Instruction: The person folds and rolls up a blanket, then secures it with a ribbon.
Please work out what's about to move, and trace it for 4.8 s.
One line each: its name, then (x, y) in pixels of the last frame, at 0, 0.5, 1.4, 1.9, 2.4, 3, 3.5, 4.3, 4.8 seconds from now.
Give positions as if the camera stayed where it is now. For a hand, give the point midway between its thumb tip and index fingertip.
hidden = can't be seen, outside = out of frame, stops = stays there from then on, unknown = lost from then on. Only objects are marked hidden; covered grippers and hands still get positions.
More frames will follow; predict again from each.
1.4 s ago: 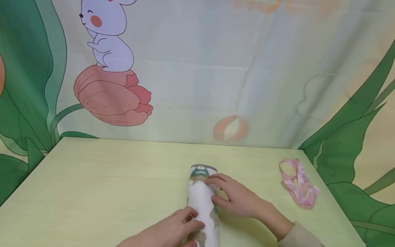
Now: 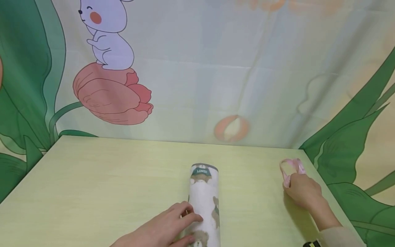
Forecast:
pink satin ribbon: (295, 172) (281, 178) (250, 179) (243, 189) (232, 192) (232, 192) (228, 191) (217, 185) (210, 177)
left hand: (195, 216) (194, 216) (193, 214) (190, 213) (178, 213) (183, 186) (186, 189) (176, 178) (159, 172)
right hand: (274, 179) (261, 171) (225, 156) (207, 150) (197, 160) (224, 171) (235, 184) (239, 179) (238, 171)

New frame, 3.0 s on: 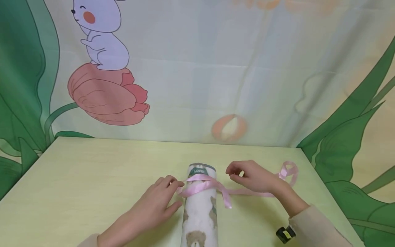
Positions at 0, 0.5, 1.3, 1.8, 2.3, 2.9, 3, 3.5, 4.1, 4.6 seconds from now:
pink satin ribbon: (228, 191) (225, 191) (214, 185) (207, 177) (199, 174) (196, 163) (196, 162) (197, 154) (187, 167) (187, 166)
left hand: (180, 187) (183, 189) (173, 178) (156, 173) (140, 167) (126, 153) (123, 151) (110, 147) (110, 147) (113, 153)
right hand: (221, 171) (233, 183) (236, 178) (235, 171) (235, 170) (253, 163) (257, 161) (277, 151) (279, 150) (276, 158)

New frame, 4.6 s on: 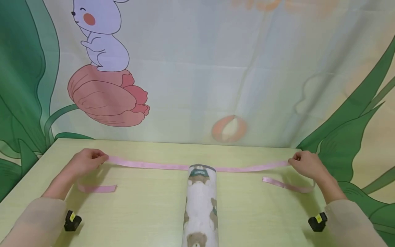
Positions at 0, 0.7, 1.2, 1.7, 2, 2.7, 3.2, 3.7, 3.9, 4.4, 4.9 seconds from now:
rolled white bear-print blanket: (201, 207) (201, 207) (201, 207) (201, 207) (201, 207) (200, 208) (201, 207) (199, 202) (198, 195) (196, 175) (196, 163)
left hand: (114, 154) (123, 157) (158, 171) (176, 180) (183, 181) (190, 189) (192, 188) (190, 183) (190, 177) (187, 160) (187, 151)
right hand: (276, 159) (263, 165) (230, 177) (213, 185) (208, 185) (206, 187) (204, 186) (202, 181) (201, 175) (200, 159) (201, 154)

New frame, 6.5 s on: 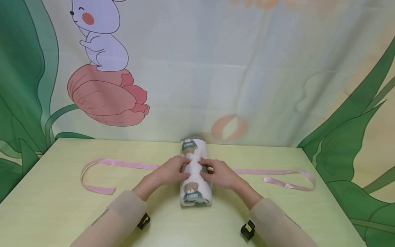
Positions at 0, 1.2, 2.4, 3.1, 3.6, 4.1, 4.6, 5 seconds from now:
rolled white bear-print blanket: (195, 172) (196, 186) (197, 199) stops
pink satin ribbon: (153, 167) (153, 167) (153, 167) (153, 167) (153, 167) (177, 200) stops
left hand: (187, 163) (187, 177) (189, 191) (188, 188) (178, 182) (171, 190) (166, 187) (152, 183)
right hand: (195, 163) (196, 179) (197, 191) (200, 190) (212, 182) (214, 192) (223, 189) (241, 181)

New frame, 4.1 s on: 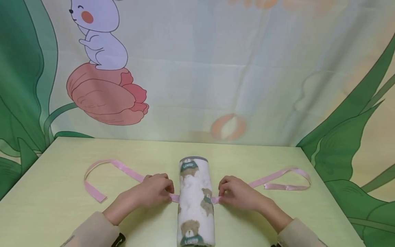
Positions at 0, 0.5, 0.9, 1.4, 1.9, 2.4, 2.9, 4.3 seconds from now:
pink satin ribbon: (176, 198) (176, 197) (175, 196) (175, 197) (175, 196) (176, 196) (175, 197) (195, 174)
left hand: (170, 189) (165, 186) (151, 181) (135, 175) (126, 166) (127, 162) (134, 162) (148, 166)
right hand: (213, 191) (222, 188) (240, 180) (254, 175) (268, 167) (249, 162) (208, 152) (212, 178)

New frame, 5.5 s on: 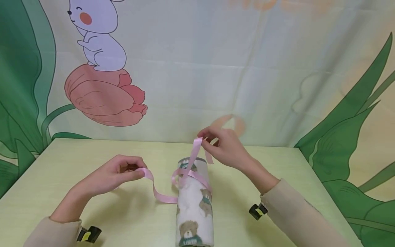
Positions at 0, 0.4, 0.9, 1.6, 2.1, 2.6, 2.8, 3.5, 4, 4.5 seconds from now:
pink satin ribbon: (193, 176) (190, 174) (190, 174) (189, 174) (188, 174) (187, 179) (187, 184) (192, 184) stops
left hand: (147, 169) (149, 172) (152, 176) (154, 176) (157, 171) (161, 170) (163, 170) (178, 157) (201, 154) (188, 162)
right hand: (195, 138) (174, 129) (170, 137) (182, 154) (193, 167) (193, 180) (193, 184) (202, 175) (210, 175) (210, 173)

